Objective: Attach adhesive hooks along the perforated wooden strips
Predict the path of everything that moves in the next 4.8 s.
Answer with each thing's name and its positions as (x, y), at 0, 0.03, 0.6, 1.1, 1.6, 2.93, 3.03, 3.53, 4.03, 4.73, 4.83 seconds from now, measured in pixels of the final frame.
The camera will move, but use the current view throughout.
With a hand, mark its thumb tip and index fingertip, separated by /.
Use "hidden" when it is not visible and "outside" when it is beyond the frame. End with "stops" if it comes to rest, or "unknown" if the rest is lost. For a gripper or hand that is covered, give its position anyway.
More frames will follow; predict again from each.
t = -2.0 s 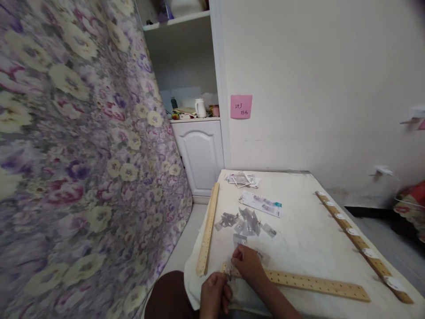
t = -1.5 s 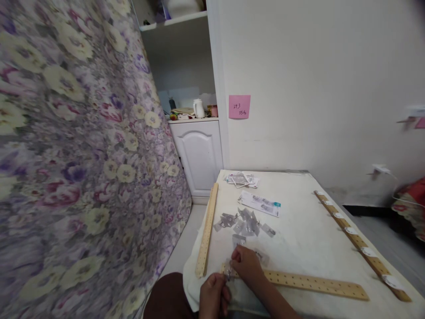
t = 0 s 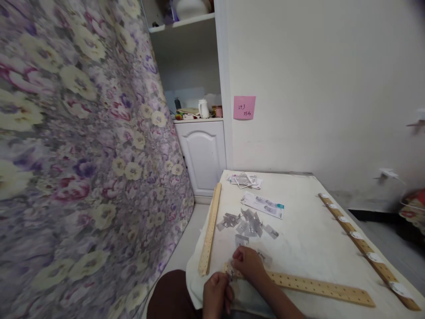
clear adhesive hook: (264, 259) (264, 259) (264, 259) (264, 259) (264, 259) (264, 259) (264, 259) (262, 255) (266, 261) (254, 277) (255, 279)
right hand: (237, 264)/(235, 261) (236, 264)/(235, 261) (235, 265)/(233, 261) (234, 265)/(233, 261) (233, 268)/(233, 261) (278, 263)/(274, 261) (279, 262)/(276, 262) (267, 255)/(265, 257) (267, 258)/(269, 262) (257, 284)/(261, 284) (260, 289)/(262, 284)

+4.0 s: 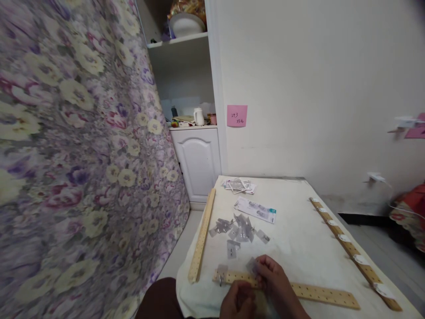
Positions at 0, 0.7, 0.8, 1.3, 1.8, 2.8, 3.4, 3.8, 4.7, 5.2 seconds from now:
clear adhesive hook: (252, 266) (241, 282) (241, 284) (250, 296) (253, 294) (246, 279) (245, 277) stops
left hand: (254, 298)/(251, 291) (242, 285)/(241, 292) (241, 284)/(240, 293) (248, 296)/(246, 306) (254, 301)/(255, 312) (244, 281)/(245, 294) (243, 280)/(245, 293) (242, 280)/(245, 295) (240, 280)/(244, 293) (240, 277)/(243, 291)
right hand: (254, 263)/(257, 267) (244, 290)/(248, 290) (246, 294)/(249, 290) (250, 289)/(250, 292) (254, 284)/(259, 289) (251, 269)/(252, 271) (249, 269)/(251, 272) (249, 270)/(251, 271) (247, 269)/(249, 270) (246, 268)/(248, 268)

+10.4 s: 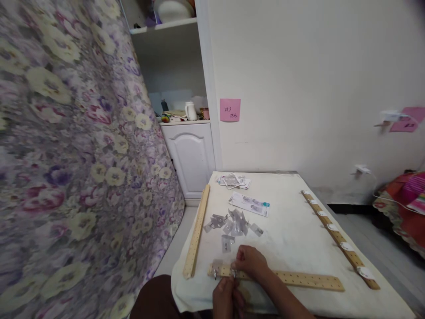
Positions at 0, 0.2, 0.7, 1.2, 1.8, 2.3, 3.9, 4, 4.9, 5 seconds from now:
perforated wooden strip: (276, 277) (276, 277) (276, 277) (276, 277) (276, 276) (268, 274) stops
clear adhesive hook: (234, 271) (234, 272) (234, 270) (234, 271) (228, 263) stops
clear adhesive hook: hidden hidden hidden hidden hidden hidden (235, 236) (235, 237) (243, 249) (244, 253)
left hand: (232, 271)/(237, 286) (232, 272)/(239, 285) (232, 270)/(238, 285) (233, 269)/(239, 285) (230, 274)/(238, 283) (227, 273)/(232, 277) (230, 273)/(235, 281) (231, 273)/(235, 280) unknown
right hand: (236, 267)/(238, 262) (236, 265)/(239, 261) (235, 266)/(239, 261) (236, 267)/(239, 262) (254, 282)/(251, 266) (248, 274)/(243, 266) (237, 240)/(236, 243) (237, 240)/(237, 243) (251, 253)/(251, 257) (252, 259)/(253, 263)

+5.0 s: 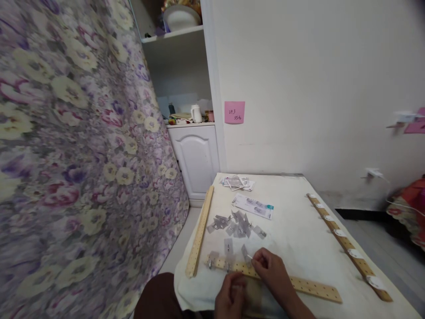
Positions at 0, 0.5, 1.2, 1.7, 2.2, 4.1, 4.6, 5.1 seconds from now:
clear adhesive hook: (246, 255) (244, 270) (247, 283) (252, 291) (255, 301) (254, 284) (248, 271) (248, 269)
left hand: (244, 284)/(242, 277) (244, 282)/(246, 282) (249, 288)/(248, 303) (247, 300)/(247, 309) (249, 290)/(243, 301) unknown
right hand: (255, 262)/(255, 266) (251, 283)/(253, 288) (257, 283)/(251, 281) (256, 281)/(255, 284) (259, 299)/(255, 297) (259, 277)/(262, 280) (252, 263)/(252, 265) (252, 263)/(253, 265)

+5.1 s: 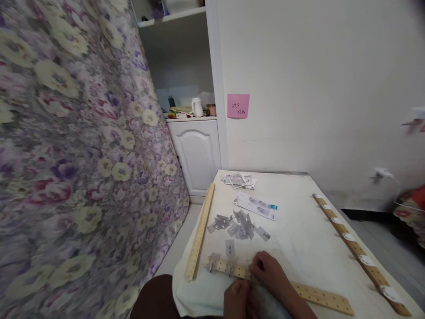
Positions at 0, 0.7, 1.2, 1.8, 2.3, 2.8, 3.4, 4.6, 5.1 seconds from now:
clear adhesive hook: (230, 247) (230, 247) (230, 247) (230, 247) (230, 247) (230, 247) (230, 247) (230, 247) (240, 243)
right hand: (255, 267)/(256, 269) (256, 267)/(255, 269) (255, 269)/(255, 269) (254, 270)/(255, 269) (253, 268)/(253, 268) (253, 270)/(253, 267) (279, 291)/(272, 280) (232, 249)/(228, 252) (242, 245)/(237, 246)

